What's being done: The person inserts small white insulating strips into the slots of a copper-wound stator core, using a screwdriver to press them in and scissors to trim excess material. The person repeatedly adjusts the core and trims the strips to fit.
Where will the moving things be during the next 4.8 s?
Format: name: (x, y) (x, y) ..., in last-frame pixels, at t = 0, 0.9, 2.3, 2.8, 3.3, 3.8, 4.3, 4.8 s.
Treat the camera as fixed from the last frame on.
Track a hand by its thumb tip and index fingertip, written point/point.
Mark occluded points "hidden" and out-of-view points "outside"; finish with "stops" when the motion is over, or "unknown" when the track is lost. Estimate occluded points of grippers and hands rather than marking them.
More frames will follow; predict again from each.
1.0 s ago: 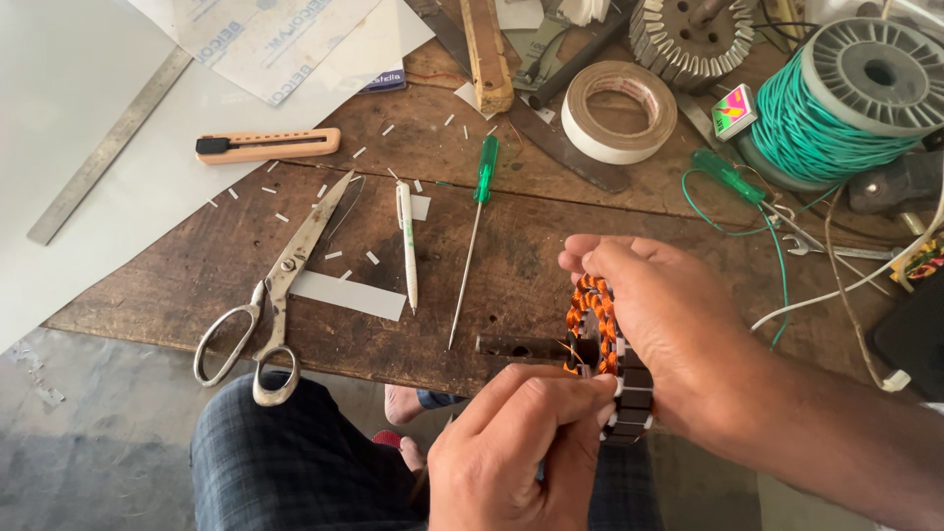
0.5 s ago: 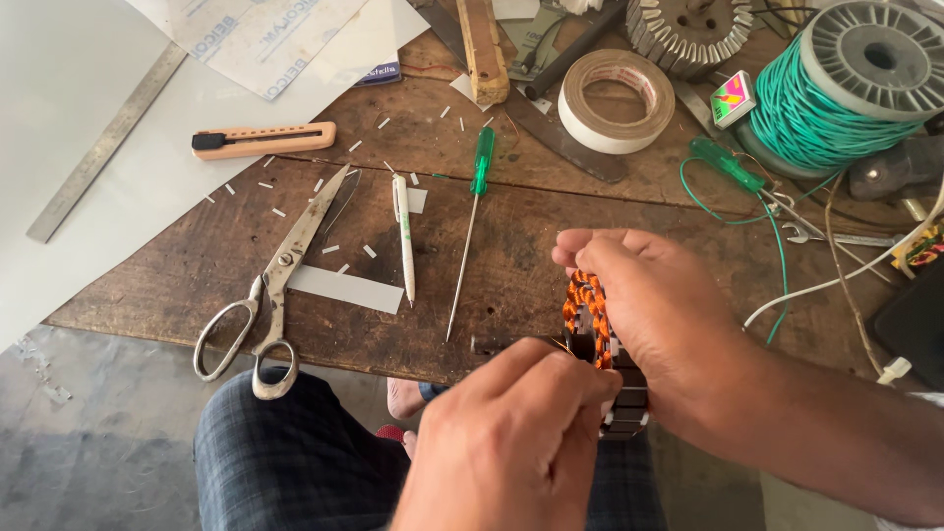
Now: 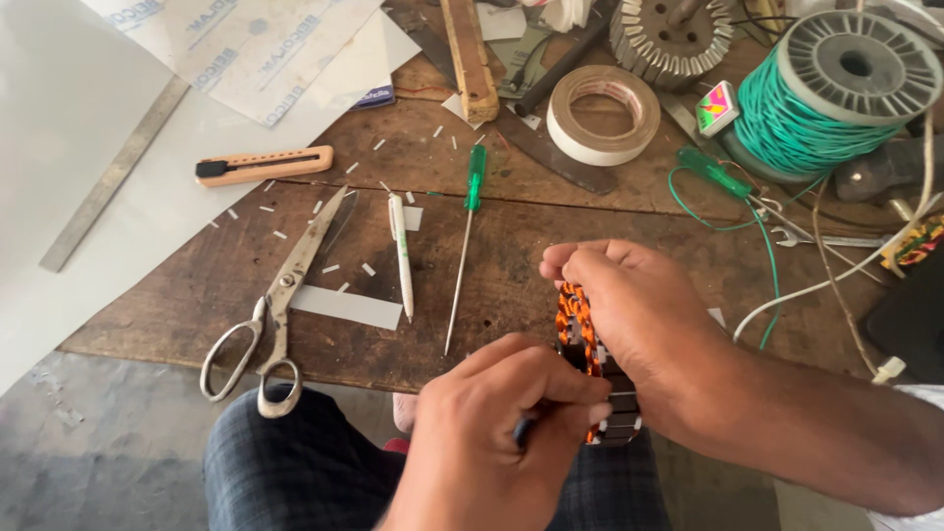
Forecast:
copper-wound stator core with shaft: (597, 363) (584, 347) (593, 363) (600, 369) stops
left hand: (586, 413)/(589, 394) (569, 379)/(570, 350) (576, 406)/(580, 390) (600, 410)/(603, 377) (596, 420)/(619, 357) (582, 405)/(615, 358) (559, 411)/(612, 353) (593, 395)/(624, 344)
right hand: (568, 260)/(552, 269) (553, 227)/(535, 246) (575, 284)/(571, 307) (575, 290)/(571, 316) stops

